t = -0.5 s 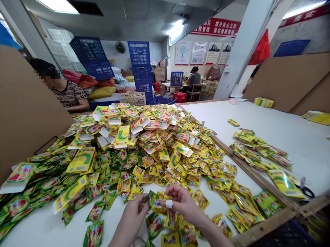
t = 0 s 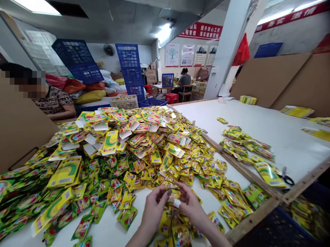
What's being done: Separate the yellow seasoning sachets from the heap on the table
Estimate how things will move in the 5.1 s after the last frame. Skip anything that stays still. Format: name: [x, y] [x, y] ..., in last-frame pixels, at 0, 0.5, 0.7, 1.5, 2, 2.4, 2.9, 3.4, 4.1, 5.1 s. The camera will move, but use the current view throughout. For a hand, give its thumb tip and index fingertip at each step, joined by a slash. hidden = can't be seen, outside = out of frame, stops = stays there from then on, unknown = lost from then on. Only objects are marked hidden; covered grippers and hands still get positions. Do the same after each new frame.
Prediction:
yellow carton: hidden hidden [173, 173] [161, 223] [178, 227] [222, 190] [271, 149] stops
yellow carton: [175, 150] [175, 150] [175, 150] [175, 150] [175, 150] [175, 150] [175, 150] [175, 150] [176, 149] [169, 222]
bunch of yellow and green sachets: [171, 193] [196, 198] [197, 193] [168, 214] hidden hidden hidden hidden hidden hidden
bunch of yellow and green sachets: hidden hidden hidden hidden hidden hidden [158, 204] [162, 201] [193, 200] [177, 215]
left hand: [169, 191]/[172, 191] [167, 165]/[176, 167] [167, 173]/[177, 169] outside/[178, 215] outside/[183, 205] [152, 210]/[149, 201] [154, 213]/[154, 206] [159, 194]/[158, 189] [182, 149]/[182, 144] [181, 238]/[182, 210]
right hand: [173, 198]/[175, 183] [197, 198]/[196, 192] [200, 199]/[200, 189] [183, 219]/[165, 215] [197, 222]/[191, 225] [210, 178]/[201, 166] [178, 205]/[172, 193] [170, 219]/[168, 206] [207, 211]/[195, 203] [197, 221]/[175, 219]

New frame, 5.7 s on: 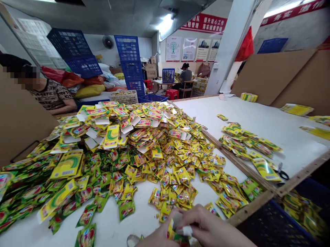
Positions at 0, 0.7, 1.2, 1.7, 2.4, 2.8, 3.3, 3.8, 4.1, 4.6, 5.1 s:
yellow carton: [175, 229] [221, 153] stops
yellow carton: [157, 152] [157, 152] [157, 152] [157, 152] [157, 152] [157, 152] [157, 152] [159, 153] [155, 159] [153, 181] [162, 225]
bunch of yellow and green sachets: hidden [138, 198] [149, 201] [184, 192] [166, 207] [169, 208] [177, 195] [202, 190] [193, 195] [192, 186] [171, 216]
left hand: outside/[189, 220] [137, 215]/[141, 198] [147, 212]/[147, 197] [146, 211]/[148, 200] [163, 211]/[167, 202] [162, 209]/[167, 204] [173, 198]/[176, 197] [175, 163]/[175, 156] [157, 170]/[158, 165] [158, 190]/[162, 182] [176, 240]/[177, 216]
right hand: [190, 233]/[177, 244] [208, 175]/[203, 172] [169, 207]/[161, 202] [195, 197]/[186, 189] [173, 228]/[166, 220] [181, 225]/[172, 216] [182, 205]/[179, 189] [203, 196]/[200, 189] [196, 198]/[192, 193] [192, 192]/[188, 182] [182, 217]/[168, 220]

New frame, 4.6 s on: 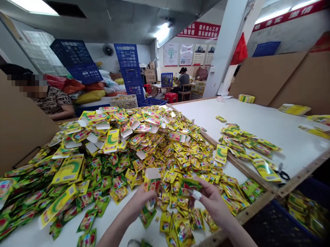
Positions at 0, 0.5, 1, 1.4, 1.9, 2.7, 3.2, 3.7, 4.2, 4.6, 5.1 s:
yellow carton: [152, 184] [162, 227] [172, 239] [232, 170] [227, 155] stops
yellow carton: hidden hidden [143, 152] [143, 152] [143, 152] [143, 154] [151, 199] [156, 215] [159, 235] [166, 234] hidden
bunch of yellow and green sachets: [190, 187] [170, 218] hidden hidden hidden hidden hidden hidden hidden hidden hidden
bunch of yellow and green sachets: hidden hidden hidden hidden [177, 207] [178, 201] [167, 214] [167, 197] [162, 226] hidden hidden
left hand: [157, 193]/[161, 185] [175, 242]/[177, 219] outside/[189, 228] [150, 210]/[143, 203] [153, 205]/[153, 200] [140, 154]/[142, 159] [141, 206]/[146, 192] [168, 224]/[165, 211] outside/[175, 220] outside/[176, 217] [145, 195]/[139, 187]
right hand: [190, 193]/[186, 184] [180, 218]/[166, 221] outside [222, 178]/[219, 170] [182, 200]/[184, 200] [178, 200]/[181, 199] [166, 211]/[166, 208] [173, 198]/[171, 187] [175, 226]/[159, 231] [176, 236]/[166, 244] [197, 173]/[192, 165]

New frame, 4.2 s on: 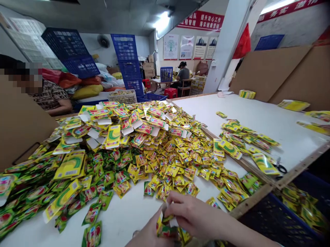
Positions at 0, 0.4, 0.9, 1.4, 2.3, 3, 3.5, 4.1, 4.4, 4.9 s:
yellow carton: hidden hidden hidden hidden hidden [140, 163] [163, 216] [167, 233] [178, 236] [239, 157]
bunch of yellow and green sachets: hidden hidden [147, 188] [145, 202] [169, 193] [184, 199] [164, 190] [172, 222] hidden hidden
left hand: [177, 246]/[179, 211] [180, 246]/[179, 208] [148, 188]/[142, 181] [144, 205]/[144, 197] [169, 197]/[165, 188] [147, 168]/[142, 163] [173, 235]/[175, 228] outside/[183, 222] outside/[191, 218] [96, 198]/[94, 183]
right hand: [180, 217]/[165, 221] [181, 226]/[172, 233] [200, 167]/[194, 159] [167, 179]/[164, 176] [172, 197]/[168, 188] [184, 193]/[182, 190] [169, 194]/[163, 185] [181, 219]/[175, 222] [184, 238]/[180, 239] [229, 154]/[228, 147]

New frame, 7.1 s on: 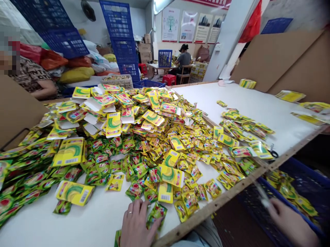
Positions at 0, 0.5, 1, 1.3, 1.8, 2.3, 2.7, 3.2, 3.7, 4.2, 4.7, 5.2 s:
yellow carton: [172, 176] [172, 176] [172, 176] [172, 176] [163, 174] [163, 211] [166, 223] [208, 163] hidden hidden hidden hidden
bunch of yellow and green sachets: [156, 215] [155, 208] [167, 204] [175, 207] [206, 189] [173, 197] [175, 214] hidden hidden hidden hidden hidden
bunch of yellow and green sachets: hidden hidden hidden hidden hidden hidden hidden hidden [138, 207] [164, 214] [164, 218] [178, 201]
left hand: [157, 214]/[150, 205] [159, 210]/[158, 206] [158, 206]/[157, 197] [166, 204]/[169, 201] [169, 178]/[170, 165] [181, 221]/[174, 207] [178, 243]/[181, 213] [164, 211]/[160, 191] [140, 208]/[136, 207] [154, 216]/[157, 212] [156, 213]/[164, 204] [179, 207]/[173, 187]

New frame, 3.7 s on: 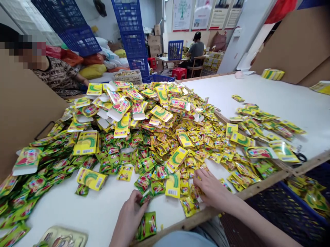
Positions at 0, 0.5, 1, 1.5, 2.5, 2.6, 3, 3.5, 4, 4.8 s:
yellow carton: [177, 159] [177, 159] [177, 159] [177, 159] [163, 182] [161, 181] [171, 197] [183, 213] [186, 212] [267, 128]
bunch of yellow and green sachets: [145, 198] [170, 207] [170, 211] [183, 196] [185, 193] [199, 177] [183, 189] hidden hidden hidden
left hand: [147, 199]/[144, 197] [160, 208]/[163, 205] [161, 205]/[170, 198] [184, 202]/[179, 182] [171, 185]/[174, 172] [174, 188]/[175, 178] [187, 204]/[184, 190] [187, 235]/[189, 194] [190, 236]/[190, 195] [164, 178]/[163, 167]
right hand: [203, 192]/[194, 186] [179, 194]/[183, 191] [176, 198]/[175, 197] [187, 201]/[181, 195] [187, 192]/[184, 187] [194, 181]/[193, 175] [185, 189]/[176, 189] [199, 205]/[192, 215] [203, 206]/[195, 210] [259, 138]/[259, 129]

